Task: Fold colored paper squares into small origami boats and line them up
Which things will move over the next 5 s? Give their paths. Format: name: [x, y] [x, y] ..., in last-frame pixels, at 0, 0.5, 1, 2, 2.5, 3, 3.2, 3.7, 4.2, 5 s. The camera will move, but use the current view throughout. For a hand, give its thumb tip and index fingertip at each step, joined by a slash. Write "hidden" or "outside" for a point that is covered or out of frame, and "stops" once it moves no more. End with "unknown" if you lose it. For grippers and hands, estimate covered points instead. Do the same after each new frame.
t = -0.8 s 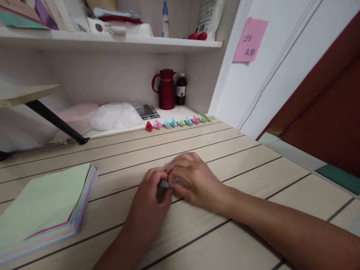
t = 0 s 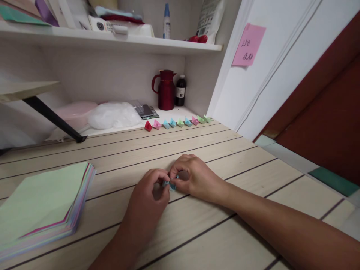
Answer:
light blue origami paper boat: [169, 185] [170, 186] [169, 186] [170, 184] [172, 188] [170, 185] [170, 182] [170, 177] [168, 175] [166, 181]
left hand: [168, 186]/[171, 182] [166, 185]/[167, 182] [167, 190]/[169, 185] [165, 191]/[162, 192] [166, 192]/[163, 193] [166, 191]/[162, 192] [165, 188]/[161, 190] [165, 184]/[161, 188] [163, 180]/[156, 186] [161, 172]/[152, 176]
right hand: [174, 180]/[171, 181] [172, 182]/[171, 183] [170, 179]/[170, 181] [174, 184]/[173, 185] [174, 187]/[174, 186] [173, 187]/[172, 185] [174, 197]/[169, 183] [170, 185]/[172, 180] [167, 182]/[174, 175] [169, 179]/[169, 168]

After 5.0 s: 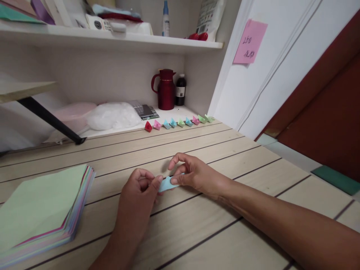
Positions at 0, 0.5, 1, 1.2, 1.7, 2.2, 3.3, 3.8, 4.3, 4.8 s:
light blue origami paper boat: [168, 184] [163, 172] [164, 175] [164, 176] [162, 185] [159, 166] [169, 170] [170, 173] [169, 173] [168, 180]
left hand: [163, 174]/[153, 179] [166, 178]/[163, 187] [165, 179]/[165, 181] [168, 182]/[163, 172] [165, 185]/[166, 185] [159, 172]/[160, 169] [168, 177]/[165, 175] [168, 179]/[165, 177] [164, 177]/[165, 177] [162, 183]/[168, 186]
right hand: [171, 182]/[171, 170] [171, 170]/[172, 159] [170, 175]/[170, 165] [172, 174]/[170, 168] [174, 180]/[166, 185] [172, 167]/[170, 157] [170, 178]/[179, 179] [172, 171]/[179, 177] [175, 166]/[170, 176] [168, 184]/[167, 179]

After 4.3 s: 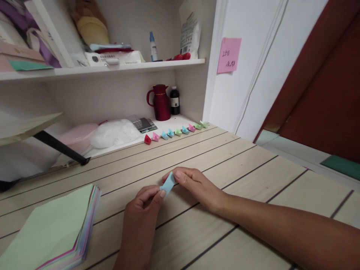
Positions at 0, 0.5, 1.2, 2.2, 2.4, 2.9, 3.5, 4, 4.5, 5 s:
light blue origami paper boat: [168, 185] [168, 192] [170, 178] [160, 198] [175, 169] [166, 186] [164, 188] [164, 184] [157, 182] [161, 187]
left hand: [164, 190]/[165, 189] [162, 196]/[168, 198] [157, 186]/[156, 181] [142, 185]/[158, 193] [153, 184]/[159, 181] [169, 193]/[170, 189] [163, 190]/[163, 191] [158, 188]/[161, 186] [151, 186]/[151, 181] [157, 189]/[159, 183]
right hand: [172, 179]/[169, 188] [168, 196]/[166, 192] [172, 181]/[176, 184] [164, 199]/[173, 199] [175, 170]/[173, 173] [169, 179]/[175, 189] [169, 193]/[170, 195] [169, 188]/[166, 179] [170, 179]/[168, 168] [168, 182]/[164, 180]

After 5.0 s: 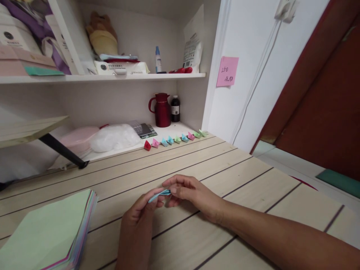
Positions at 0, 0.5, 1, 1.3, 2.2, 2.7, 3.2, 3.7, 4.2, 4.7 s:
light blue origami paper boat: [161, 194] [165, 196] [165, 199] [165, 199] [166, 196] [165, 197] [167, 197] [168, 199] [170, 204] [171, 202]
left hand: [158, 196]/[159, 190] [166, 201]/[166, 191] [159, 210]/[160, 202] [155, 209]/[160, 201] [154, 208]/[160, 205] [154, 211]/[162, 201] [154, 206]/[160, 211] [156, 209]/[163, 215] [158, 211]/[163, 218] [160, 209]/[165, 215]
right hand: [169, 190]/[165, 187] [174, 190]/[167, 187] [178, 199]/[171, 195] [179, 198]/[175, 196] [177, 199]/[171, 194] [180, 195]/[174, 196] [180, 195]/[173, 193] [180, 194]/[174, 198] [175, 204]/[171, 193] [174, 206]/[171, 201]

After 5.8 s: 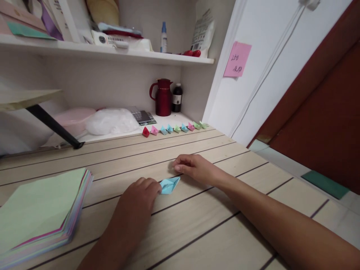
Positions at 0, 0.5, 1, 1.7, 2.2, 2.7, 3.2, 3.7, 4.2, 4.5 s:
light blue origami paper boat: [169, 185] [168, 185] [167, 186] [181, 199] [183, 202] [181, 202] [177, 193] [161, 176] stops
left hand: [156, 192]/[161, 197] [156, 190]/[161, 197] [156, 193]/[161, 197] [162, 202]/[171, 205] [163, 203]/[171, 207] [164, 202]/[172, 209] [156, 197]/[167, 201] [147, 192]/[156, 186] [147, 193]/[155, 183] [147, 192]/[150, 191]
right hand: [176, 169]/[173, 170] [181, 181]/[176, 182] [182, 183]/[176, 184] [175, 184]/[171, 182] [181, 196]/[177, 195] [183, 192]/[179, 196] [178, 178]/[174, 174] [176, 181]/[168, 169] [177, 179]/[169, 169] [176, 181]/[172, 174]

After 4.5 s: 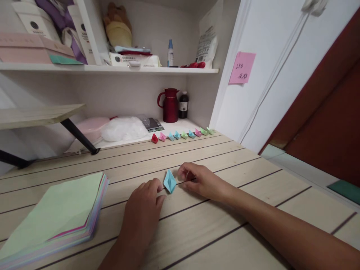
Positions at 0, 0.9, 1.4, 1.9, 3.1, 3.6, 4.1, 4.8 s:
light blue origami paper boat: [169, 181] [168, 183] [169, 178] [146, 155] [145, 141] stops
left hand: [158, 196]/[161, 195] [158, 192]/[158, 197] [157, 192]/[158, 196] [157, 189]/[159, 193] [156, 185]/[161, 190] stops
right hand: [185, 186]/[182, 180] [169, 200]/[173, 192] [171, 188]/[174, 191] [150, 161]/[150, 161] [152, 144]/[151, 147] [153, 139]/[153, 137] [141, 146]/[145, 141] [140, 146]/[144, 141]

